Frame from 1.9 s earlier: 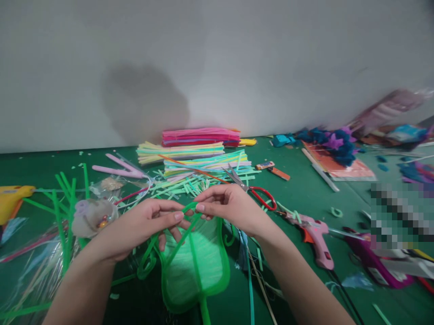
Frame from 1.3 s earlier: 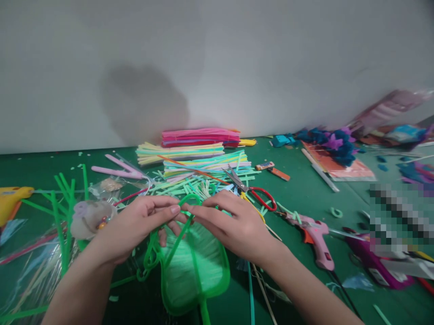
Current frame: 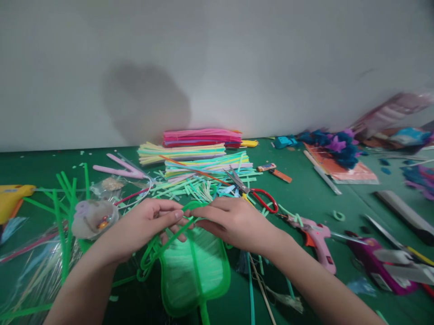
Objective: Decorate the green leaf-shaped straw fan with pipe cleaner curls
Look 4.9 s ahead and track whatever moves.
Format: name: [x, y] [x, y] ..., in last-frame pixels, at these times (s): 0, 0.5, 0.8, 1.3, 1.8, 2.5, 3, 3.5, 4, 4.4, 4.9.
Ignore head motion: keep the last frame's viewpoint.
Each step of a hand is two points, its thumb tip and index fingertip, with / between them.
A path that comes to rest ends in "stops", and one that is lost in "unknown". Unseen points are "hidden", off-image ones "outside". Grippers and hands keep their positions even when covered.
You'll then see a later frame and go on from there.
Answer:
red and yellow scissors: [247, 191] [247, 191] [247, 191] [246, 190] [252, 183] [281, 244] [232, 248] [231, 249] [232, 250] [232, 255] [269, 206]
green pipe cleaner curled at both ends: [174, 237] [170, 233] [170, 228] [173, 222] [171, 217] [171, 216] [174, 218] [175, 222] [175, 222] [176, 229] [173, 211]
left hand: [189, 217]/[192, 223] [193, 221]/[199, 225] [188, 210]/[193, 215] [185, 204]/[190, 212] [184, 198]/[186, 202] [181, 196]/[185, 200] [187, 201]/[190, 203] [189, 201]/[192, 207] [189, 200]/[190, 207] [186, 201]/[190, 204] [185, 202]/[187, 210]
right hand: [198, 223]/[193, 215] [198, 225]/[200, 224] [200, 226]/[199, 201] [247, 207]/[248, 193] [251, 196]/[255, 180] [271, 252]/[258, 241] [224, 253]/[234, 263] [216, 255]/[235, 266] [216, 252]/[234, 265] [216, 255]/[233, 271] [250, 222]/[263, 204]

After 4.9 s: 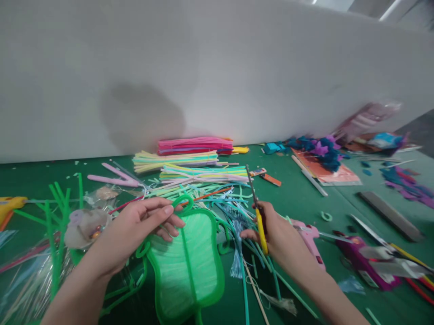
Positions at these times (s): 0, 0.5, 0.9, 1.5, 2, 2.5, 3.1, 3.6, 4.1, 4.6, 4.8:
red and yellow scissors: [258, 209] [241, 204] stops
green pipe cleaner curled at both ends: [166, 217] [186, 229] [182, 225] [187, 223] [189, 223] [187, 223] [189, 223] [189, 224] [181, 220] stops
short green pipe cleaner curl: hidden [205, 223] [233, 220] hidden hidden hidden hidden hidden hidden hidden hidden
left hand: [177, 207]/[179, 216] [197, 230]/[195, 237] [182, 220]/[179, 233] [190, 227]/[188, 238] [194, 225]/[191, 237] [189, 223]/[187, 237] [191, 225]/[190, 237] [190, 226]/[188, 241] [169, 212]/[174, 217] [161, 231]/[161, 232] [159, 244]/[157, 238]
right hand: [241, 225]/[253, 208] [206, 227]/[204, 225] [241, 220]/[236, 214] [206, 236]/[203, 235] [207, 235]/[205, 238] [217, 236]/[209, 232] [213, 235]/[209, 239] [222, 235]/[210, 230] [222, 234]/[212, 234] [208, 237]/[206, 231] [206, 235]/[204, 227]

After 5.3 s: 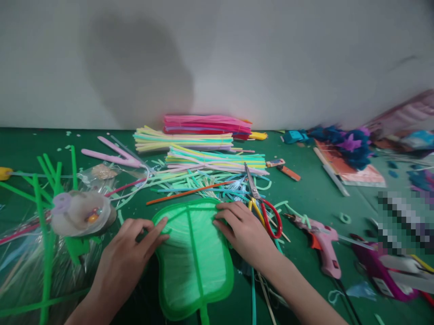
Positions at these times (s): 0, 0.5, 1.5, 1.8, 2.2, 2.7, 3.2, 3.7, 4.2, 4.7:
green leaf-shaped fan: [195, 256] [195, 256] [195, 256] [195, 256] [195, 256] [195, 256] [195, 256] [195, 256] [195, 256] [194, 278]
left hand: [164, 237]/[168, 218] [164, 240]/[166, 221] [164, 235]/[167, 222] [164, 235]/[166, 224] [164, 236]/[166, 224] [164, 237]/[166, 223] [162, 236]/[165, 223] [163, 236]/[166, 223] [163, 231]/[158, 209] [160, 254]/[158, 220]
right hand: [217, 221]/[216, 220] [213, 221]/[210, 211] [218, 222]/[208, 211] [217, 222]/[209, 212] [217, 222]/[209, 212] [202, 218]/[197, 201] [203, 221]/[190, 205] [191, 211]/[194, 214] [188, 209]/[190, 204] [189, 220]/[186, 213]

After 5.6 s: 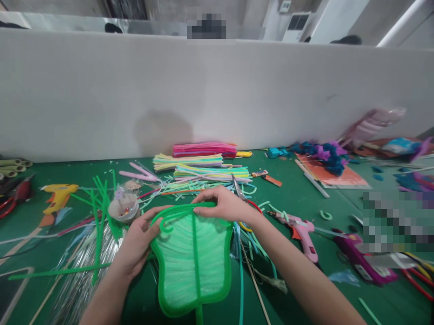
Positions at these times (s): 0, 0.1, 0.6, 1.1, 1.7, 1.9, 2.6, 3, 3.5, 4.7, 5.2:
green leaf-shaped fan: [195, 257] [195, 258] [193, 256] [190, 256] [188, 247] stops
green pipe cleaner curled at both ends: [191, 211] [192, 211] [191, 209] [189, 209] [190, 203] [189, 202] [186, 201] [186, 200] [185, 210] [184, 209] [188, 208]
left hand: [167, 217]/[171, 204] [161, 213]/[173, 207] [190, 216]/[187, 215] [187, 214]/[186, 210] [186, 200]/[184, 203] [187, 201]/[183, 205] [186, 199]/[184, 201] [187, 198]/[185, 200] [172, 220]/[171, 219] [170, 225]/[179, 213] [174, 221]/[185, 210]
right hand: [193, 212]/[191, 208] [195, 213]/[191, 208] [195, 209]/[188, 198] [205, 217]/[202, 214] [205, 205]/[203, 206] [202, 204]/[200, 205] [192, 202]/[188, 201] [190, 200]/[187, 198] [189, 211]/[187, 210] [191, 210]/[187, 209] [200, 209]/[196, 205]

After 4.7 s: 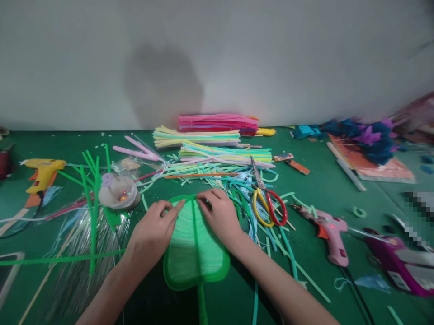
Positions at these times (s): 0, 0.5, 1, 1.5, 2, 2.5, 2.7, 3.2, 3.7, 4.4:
left hand: [176, 215]/[186, 201] [179, 212]/[193, 198] [172, 216]/[194, 199] [174, 217]/[193, 197] [175, 218]/[192, 198] [175, 218]/[193, 198] [175, 217]/[193, 198] [175, 218]/[193, 198] [177, 217]/[193, 198] [180, 201]/[194, 199]
right hand: [200, 200]/[196, 198] [212, 199]/[207, 195] [224, 221]/[209, 213] [218, 220]/[211, 215] [210, 214]/[211, 216] [211, 213]/[211, 217] [213, 218]/[213, 217] [215, 216]/[214, 218] [216, 216]/[210, 214] [224, 219]/[210, 214]

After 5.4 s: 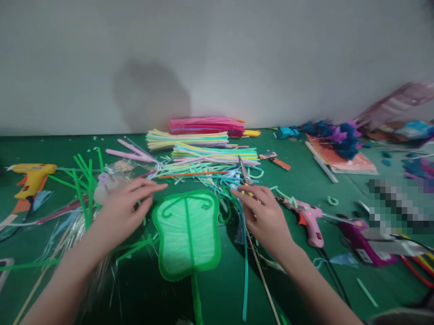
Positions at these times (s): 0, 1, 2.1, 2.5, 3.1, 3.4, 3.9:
green pipe cleaner hook curl: [226, 214] [187, 256] [187, 257] [189, 256] [232, 230] stops
short green pipe cleaner curl: hidden hidden hidden hidden [228, 198] [238, 211] [196, 266]
left hand: [153, 195]/[166, 188] [145, 258]/[156, 243] [184, 285]/[195, 270] [181, 274]/[188, 257] [143, 260]/[148, 244] [122, 277]/[124, 257] [181, 283]/[180, 269]
right hand: [247, 203]/[231, 192] [209, 245]/[210, 243] [208, 248]/[199, 244] [212, 244]/[206, 249] [236, 205]/[229, 204] [234, 217]/[229, 216] [200, 272]/[199, 267]

